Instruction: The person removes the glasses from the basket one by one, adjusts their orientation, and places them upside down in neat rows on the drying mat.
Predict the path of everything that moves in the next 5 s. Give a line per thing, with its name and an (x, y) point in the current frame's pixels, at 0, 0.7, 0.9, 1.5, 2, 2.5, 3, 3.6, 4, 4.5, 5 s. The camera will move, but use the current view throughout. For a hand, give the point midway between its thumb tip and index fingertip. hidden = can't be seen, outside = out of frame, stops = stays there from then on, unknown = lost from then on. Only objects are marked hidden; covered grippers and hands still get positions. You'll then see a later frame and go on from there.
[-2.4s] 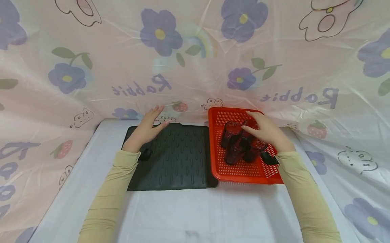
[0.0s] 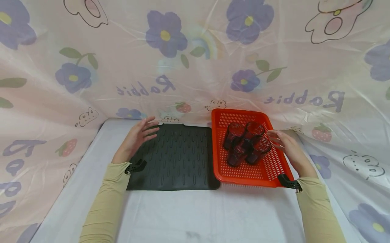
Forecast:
dark translucent drinking glass: (258, 151) (258, 151) (258, 151) (258, 151) (260, 149) (260, 150) (261, 150) (268, 141) (270, 132) (262, 124) (232, 128)
left hand: (151, 118) (152, 118) (153, 118) (155, 118) (157, 118) (158, 119) (159, 119) (162, 120) (164, 121) (170, 121) (180, 123)
right hand: (275, 132) (272, 135) (270, 137) (264, 141) (262, 145) (262, 146) (265, 145) (273, 133) (276, 127) (269, 116) (235, 120)

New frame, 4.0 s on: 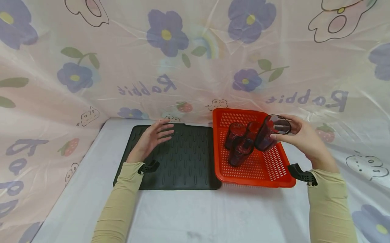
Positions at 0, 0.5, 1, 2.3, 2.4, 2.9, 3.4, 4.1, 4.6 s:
dark translucent drinking glass: (272, 132) (264, 123) (232, 128) (206, 123) (206, 123) (204, 125) (197, 126) (194, 129) (193, 130)
left hand: (166, 120) (172, 121) (181, 123) (197, 129) (197, 129) (195, 130) (187, 124) stops
right hand: (278, 126) (271, 116) (236, 119) (214, 115) (213, 115) (210, 120) (211, 125) (208, 132) (209, 132)

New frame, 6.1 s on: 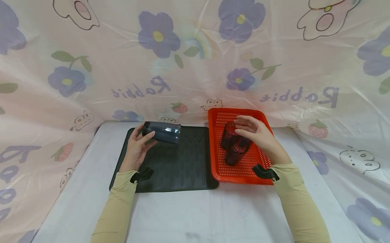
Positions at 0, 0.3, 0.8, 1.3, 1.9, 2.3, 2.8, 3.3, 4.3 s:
dark translucent drinking glass: (161, 132) (153, 134) (145, 136) (140, 139) (132, 140) (126, 144) (122, 145) (124, 144) (126, 144)
left hand: (150, 128) (142, 130) (132, 134) (128, 138) (120, 139) (116, 142) (114, 141) (118, 140) (122, 139)
right hand: (238, 124) (241, 127) (245, 133) (245, 136) (242, 140) (243, 140) (241, 142) stops

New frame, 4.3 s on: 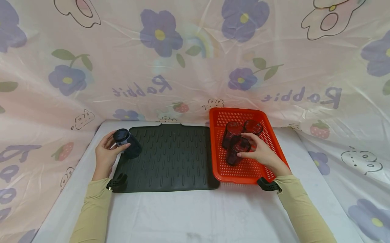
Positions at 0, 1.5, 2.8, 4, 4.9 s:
dark translucent drinking glass: (238, 151) (239, 152) (238, 153) (236, 140) (220, 134)
right hand: (242, 144) (242, 148) (241, 147) (241, 133) (224, 125)

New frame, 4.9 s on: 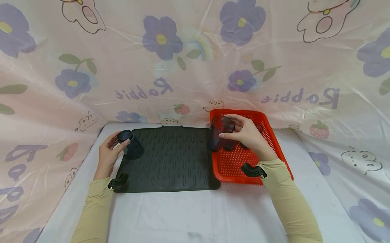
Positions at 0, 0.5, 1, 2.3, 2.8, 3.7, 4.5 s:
dark translucent drinking glass: (220, 134) (213, 133) (208, 132) (200, 129) (195, 128) (191, 127) (189, 128)
left hand: (124, 136) (123, 136) (124, 135) (127, 126) (140, 124) (163, 129) (179, 135)
right hand: (224, 125) (218, 124) (213, 123) (208, 121) (206, 120) stops

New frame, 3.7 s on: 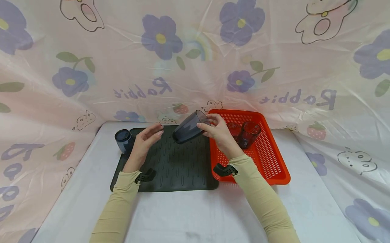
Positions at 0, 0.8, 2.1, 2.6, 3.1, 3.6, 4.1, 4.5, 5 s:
dark translucent drinking glass: (190, 127) (188, 128) (183, 131) (183, 134) (179, 135) (174, 139) (167, 143) (159, 144) (153, 144)
left hand: (161, 129) (178, 134) (175, 130) (172, 129) (168, 130) (165, 133) (159, 137) (152, 137) (148, 136)
right hand: (204, 120) (203, 122) (202, 128) (199, 133) (201, 132) (207, 128) (218, 123) (228, 120) (241, 116)

